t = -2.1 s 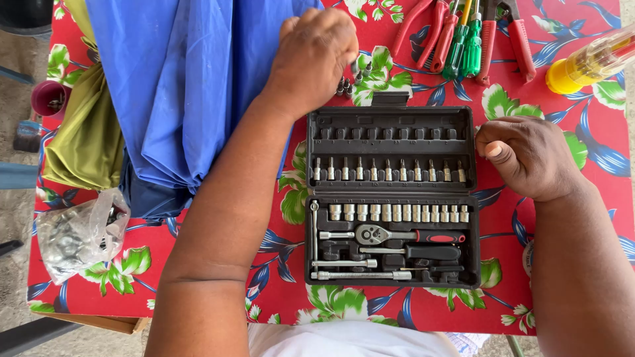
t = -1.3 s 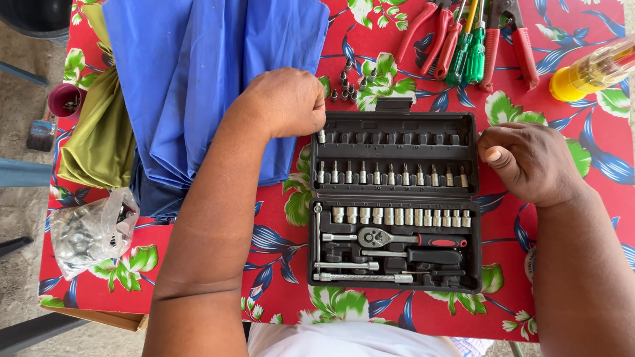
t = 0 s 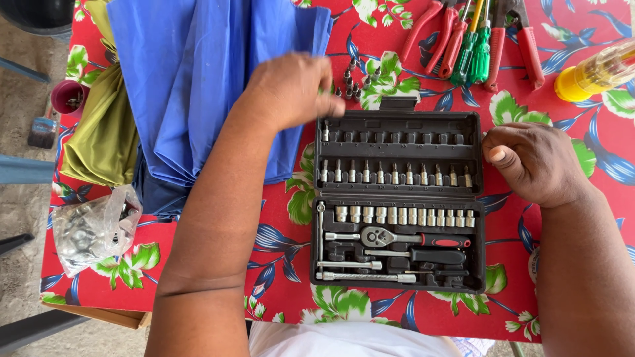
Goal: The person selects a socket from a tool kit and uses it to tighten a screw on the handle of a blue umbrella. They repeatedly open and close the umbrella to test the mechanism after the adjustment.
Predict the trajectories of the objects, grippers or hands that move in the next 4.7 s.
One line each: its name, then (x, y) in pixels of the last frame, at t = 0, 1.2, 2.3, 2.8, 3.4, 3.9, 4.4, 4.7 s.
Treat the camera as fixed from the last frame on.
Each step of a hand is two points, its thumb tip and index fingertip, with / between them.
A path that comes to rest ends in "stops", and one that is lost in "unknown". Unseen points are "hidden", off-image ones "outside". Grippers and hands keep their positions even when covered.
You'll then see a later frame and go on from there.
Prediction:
chrome bit socket: hidden hidden hidden hidden hidden (354, 102) (357, 138) (357, 140)
left hand: (341, 113)/(321, 90) (341, 120)/(340, 119) (348, 142)/(325, 112) (366, 74)/(360, 71) (362, 83)/(357, 82) (356, 85)/(348, 85) (359, 130)/(350, 120) (360, 135)/(346, 121)

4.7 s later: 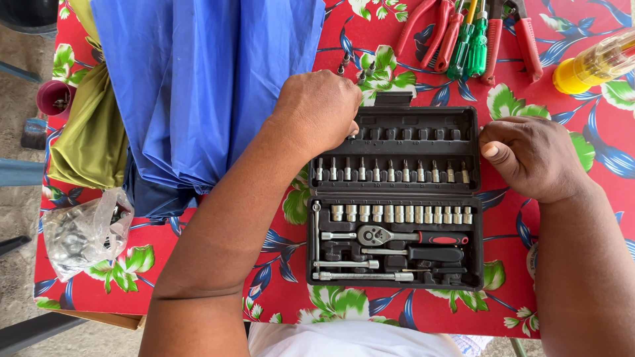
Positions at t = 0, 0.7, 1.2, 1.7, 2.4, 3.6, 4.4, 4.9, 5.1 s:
chrome bit socket: (352, 92) (352, 92) (352, 92) (352, 92) (352, 92) (352, 92) (369, 135) stops
left hand: (355, 131)/(340, 117) (355, 139)/(328, 112) (308, 36)/(296, 36) (319, 48)/(306, 48) (325, 59)/(313, 54) (347, 88)/(349, 76) (378, 125)/(367, 124) (372, 134)/(359, 117) (373, 124)/(361, 109)

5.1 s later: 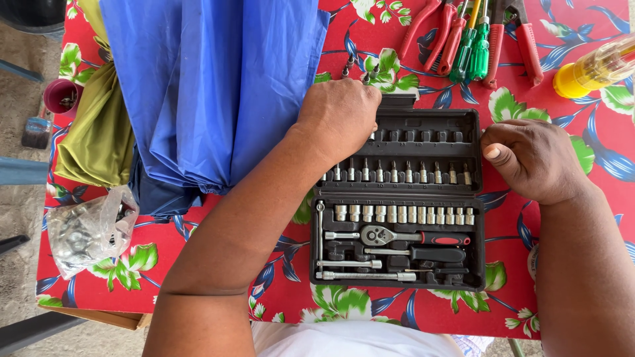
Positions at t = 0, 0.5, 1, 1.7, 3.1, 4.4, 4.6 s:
left hand: (376, 124)/(364, 108) (373, 136)/(361, 120) (373, 132)/(359, 115) (351, 92)/(348, 81) (339, 92)/(339, 80) (343, 123)/(344, 123) (340, 123)/(341, 125)

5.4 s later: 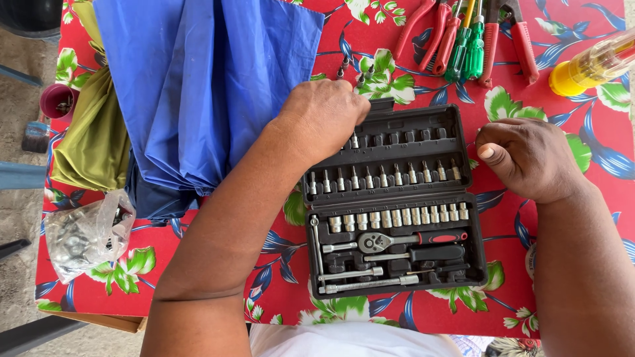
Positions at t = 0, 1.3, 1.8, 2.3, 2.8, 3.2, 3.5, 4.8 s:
left hand: (346, 117)/(351, 120) (363, 122)/(367, 126) (371, 144)/(364, 137) (361, 149)/(352, 130) (320, 125)/(319, 133) (323, 134)/(321, 142) (326, 134)/(319, 138) (330, 96)/(334, 92)

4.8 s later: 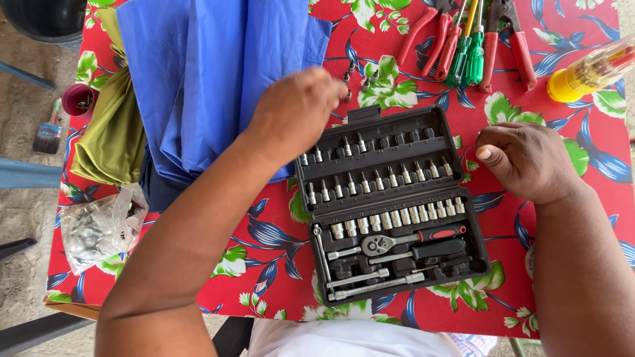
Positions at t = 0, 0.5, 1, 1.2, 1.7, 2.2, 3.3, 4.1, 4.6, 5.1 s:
chrome bit socket: (348, 96) (342, 122) (335, 152) (334, 152) (343, 148) (358, 141) stops
left hand: (337, 99)/(341, 95) (357, 90)/(354, 87) (339, 143)/(336, 143) (339, 148)/(330, 139) (340, 155)/(324, 142) (325, 135)/(319, 132) (345, 65)/(342, 63) (343, 66)/(349, 62) (341, 62)/(354, 56) (336, 69)/(359, 53)

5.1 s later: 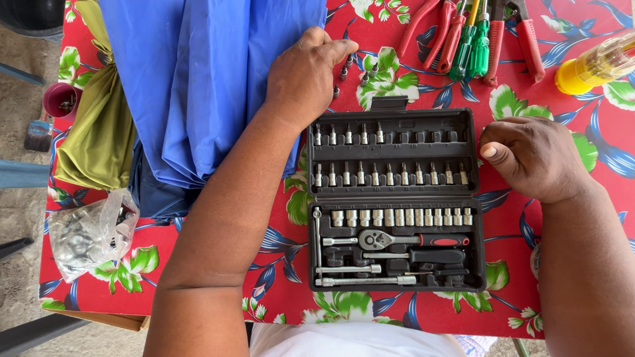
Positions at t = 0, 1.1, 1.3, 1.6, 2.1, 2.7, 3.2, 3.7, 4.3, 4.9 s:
chrome bit socket: (349, 60) (345, 61) (346, 55) (352, 55) (357, 65) (381, 109) (399, 141) (397, 140) (394, 138) hidden
chrome bit socket: (336, 91) (336, 91) (336, 91) (336, 91) (336, 91) (336, 91) (336, 91) (336, 91) (334, 94) (412, 140)
left hand: (329, 60)/(353, 43) (340, 51)/(343, 47) (336, 45)/(342, 39) (340, 46)/(351, 44) (348, 54)/(356, 49) (391, 125)/(395, 124) (395, 128)/(403, 128) (395, 186)/(385, 153) (328, 88)/(327, 85) (418, 126)/(409, 126)

